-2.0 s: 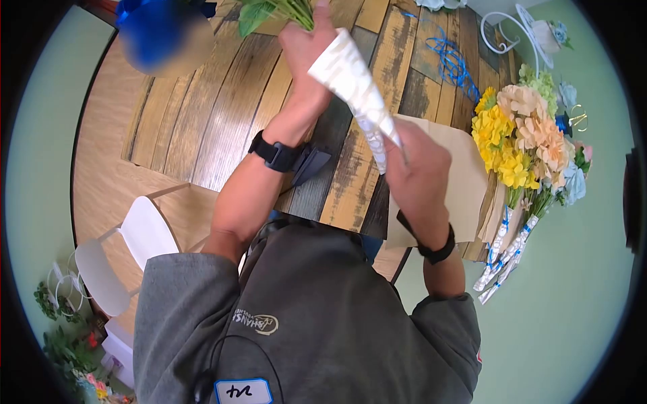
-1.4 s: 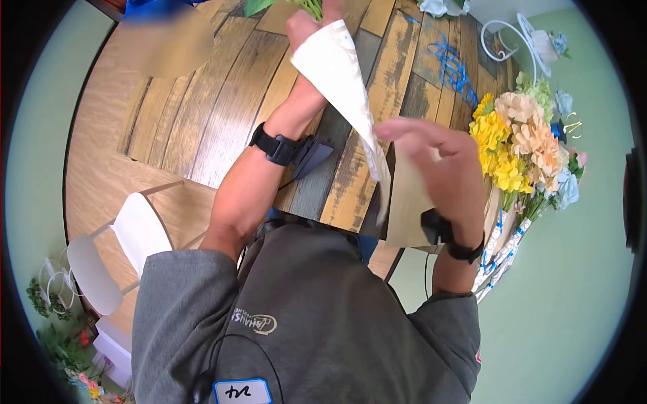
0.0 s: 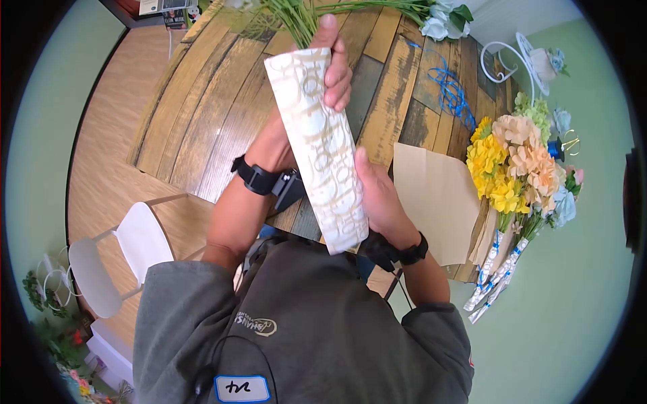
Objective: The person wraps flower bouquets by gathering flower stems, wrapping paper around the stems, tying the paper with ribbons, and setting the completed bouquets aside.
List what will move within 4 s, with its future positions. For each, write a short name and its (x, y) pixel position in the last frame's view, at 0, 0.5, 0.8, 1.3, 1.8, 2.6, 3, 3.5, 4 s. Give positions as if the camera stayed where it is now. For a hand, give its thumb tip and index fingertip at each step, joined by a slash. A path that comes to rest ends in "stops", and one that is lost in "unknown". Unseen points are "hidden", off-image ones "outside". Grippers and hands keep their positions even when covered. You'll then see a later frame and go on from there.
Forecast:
bouquet of blue flowers and white daisies: (293, 16) (328, 7) (338, 4) outside outside outside outside outside outside
white patterned wrapping paper: (321, 149) (366, 101) (374, 94) (380, 92) (384, 92) (373, 85) (366, 88) (373, 95) (370, 91)
left hand: (307, 28)/(344, 50) outside/(362, 32) (361, 6)/(358, 34) outside/(374, 21) outside/(374, 21) outside/(361, 24) outside/(359, 14) outside/(377, 13) outside/(380, 18)
right hand: (360, 146)/(324, 164) (377, 148)/(397, 125) (383, 119)/(389, 135) (421, 89)/(403, 89) (369, 100)/(362, 94) (367, 110)/(385, 88) (369, 106)/(373, 90) (383, 87)/(357, 99) (390, 84)/(346, 106)

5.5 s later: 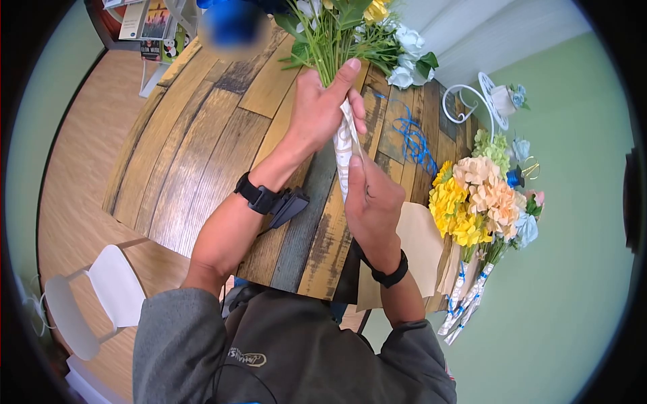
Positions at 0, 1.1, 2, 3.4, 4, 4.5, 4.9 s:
bouquet of blue flowers and white daisies: (326, 35) (323, 56) (328, 59) (319, 37) (341, 7) (370, 27) (378, 29)
white patterned wrapping paper: (347, 151) (341, 155) (342, 172) (340, 172) (350, 174) (357, 193) (353, 204)
left hand: (357, 59)/(356, 94) (353, 59)/(348, 90) (339, 54)/(361, 88) (343, 37)/(364, 70) (366, 52)/(354, 94) (396, 88)/(373, 120) (406, 101)/(380, 132)
right hand: (353, 164)/(354, 146) (350, 150)/(326, 167) (360, 148)/(320, 169) (328, 195)/(326, 223) (337, 200)/(328, 229) (339, 221)/(333, 248) (328, 242)/(323, 258)

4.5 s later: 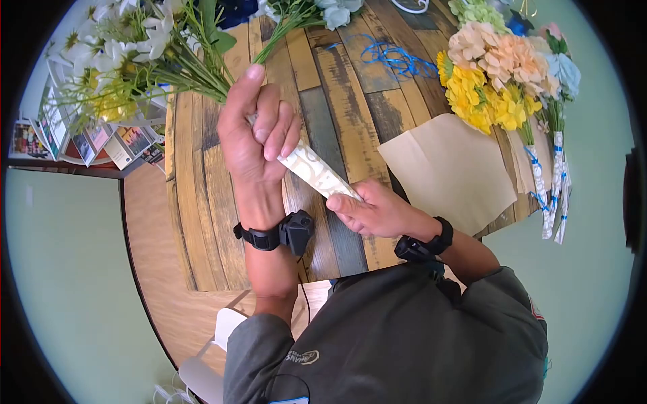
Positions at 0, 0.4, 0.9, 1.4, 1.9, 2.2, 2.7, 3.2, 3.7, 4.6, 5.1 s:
bouquet of blue flowers and white daisies: (182, 59) (188, 52) (201, 41) (242, 38) (224, 39) (232, 40) (231, 26) (241, 10) outside (182, 21) (180, 16)
white patterned wrapping paper: (311, 170) (318, 180) (323, 176) (342, 180) (334, 172) (337, 176) (348, 181) (345, 177) (360, 144) (332, 167) (330, 175)
left hand: (247, 65)/(251, 110) (257, 68)/(258, 117) (276, 72)/(277, 114) (313, 77)/(323, 111) (247, 56)/(277, 92) (254, 56)/(286, 92) (265, 60)/(298, 84) (256, 62)/(300, 79) (340, 107)/(370, 65) (263, 61)/(275, 107) (243, 64)/(258, 105)
right hand: (328, 199)/(351, 221) (339, 221)/(355, 233) (342, 220)/(347, 229) (340, 207)/(346, 215) (345, 205)/(352, 204) (345, 209)/(350, 205) (353, 210)/(359, 212) (355, 212)/(362, 217) (360, 185)/(361, 191) (332, 197)/(347, 197) (341, 214)/(344, 211)

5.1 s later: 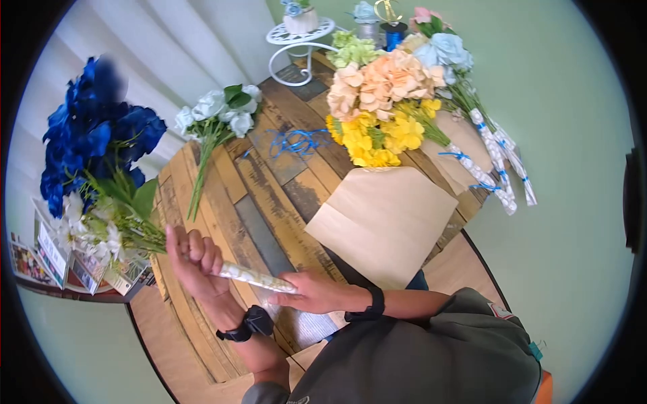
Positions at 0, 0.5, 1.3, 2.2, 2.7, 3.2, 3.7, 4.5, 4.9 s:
bouquet of blue flowers and white daisies: (119, 207) (123, 206) (121, 201) (123, 201) (130, 195) (148, 178) (135, 189) (137, 182) (143, 180)
white patterned wrapping paper: (248, 276) (247, 276) (249, 277) (252, 280) (247, 280) (260, 280) (254, 280) (259, 283) (263, 281)
left hand: (164, 228)/(182, 251) (165, 227)/(183, 249) (168, 224)/(183, 249) (165, 226)/(178, 250) (172, 222)/(186, 247) (193, 216)/(205, 242) (184, 220)/(199, 249) (186, 220)/(200, 248) (190, 219)/(204, 247)
right hand: (271, 298)/(283, 292) (273, 299)/(288, 297) (275, 300)/(283, 294) (283, 307)/(283, 299) (273, 294)/(281, 307) (267, 302)/(284, 307) (264, 302)/(284, 308) (281, 298)/(292, 323) (280, 301)/(291, 313)

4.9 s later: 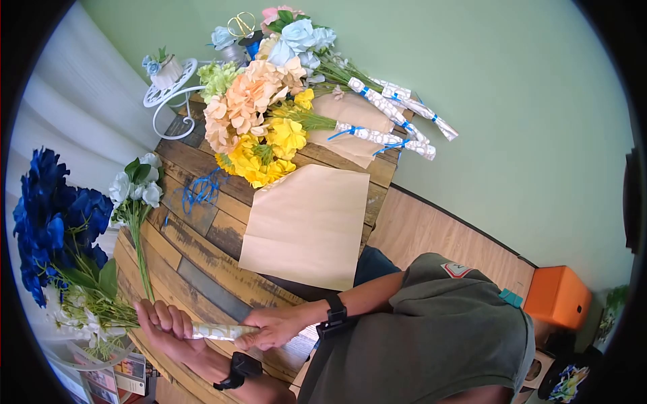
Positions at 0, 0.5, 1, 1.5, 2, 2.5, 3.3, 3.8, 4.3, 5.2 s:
bouquet of blue flowers and white daisies: (86, 288) (99, 274) (88, 333) (78, 324) (75, 312) (79, 304) (88, 279) (90, 278) (90, 278) (83, 283)
white patterned wrapping paper: (214, 331) (206, 331) (179, 359) (196, 345) (208, 338) (209, 333) (225, 329) stops
left hand: (132, 304)/(153, 322) (135, 307)/(160, 327) (111, 344)/(135, 358) (116, 334)/(138, 345) (124, 320)/(148, 337) (127, 314)/(150, 332) (140, 302)/(162, 321) (146, 300)/(168, 319) stops
right hand: (238, 342)/(258, 348) (234, 336)/(251, 335) (208, 359)/(225, 356) (225, 350)/(237, 341) (236, 346)/(252, 339) (245, 340)/(247, 336) (247, 345)/(273, 349) (249, 341)/(268, 343) (248, 341)/(268, 342) (245, 341)/(269, 337)

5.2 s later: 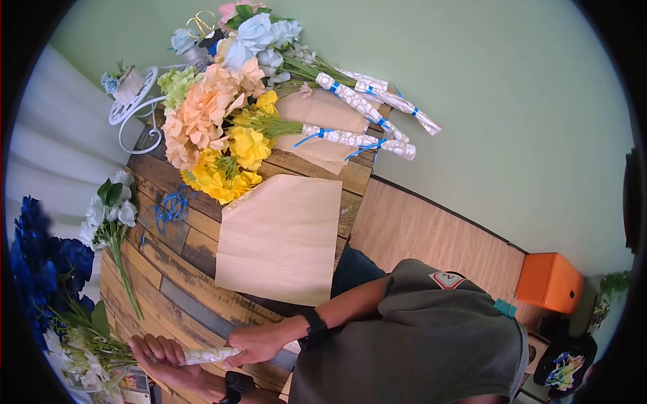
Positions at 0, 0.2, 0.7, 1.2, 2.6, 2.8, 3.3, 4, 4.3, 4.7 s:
bouquet of blue flowers and white daisies: (73, 328) (76, 327) (83, 314) (85, 338) (89, 339) (95, 353) (95, 348) (77, 316) (74, 312) (72, 321)
white patterned wrapping paper: (204, 356) (203, 355) (194, 360) (180, 372) (178, 369) (172, 373) (167, 367) (157, 345) (163, 343) (158, 347)
left hand: (127, 340)/(150, 356) (127, 341)/(148, 355) (123, 345)/(149, 364) (114, 355)/(138, 368) (116, 351)/(139, 366) (113, 358)/(137, 370) (111, 352)/(129, 359) (131, 335)/(146, 328) (113, 326)/(136, 332) (107, 335)/(130, 339)
right hand: (225, 366)/(249, 357) (224, 367)/(245, 361) (224, 369)/(234, 366) (209, 366)/(215, 364) (200, 368)/(203, 362) (187, 370)/(199, 366) (182, 366)/(192, 359) (179, 352)/(178, 341) (193, 357)/(207, 350) (187, 357)/(199, 349)

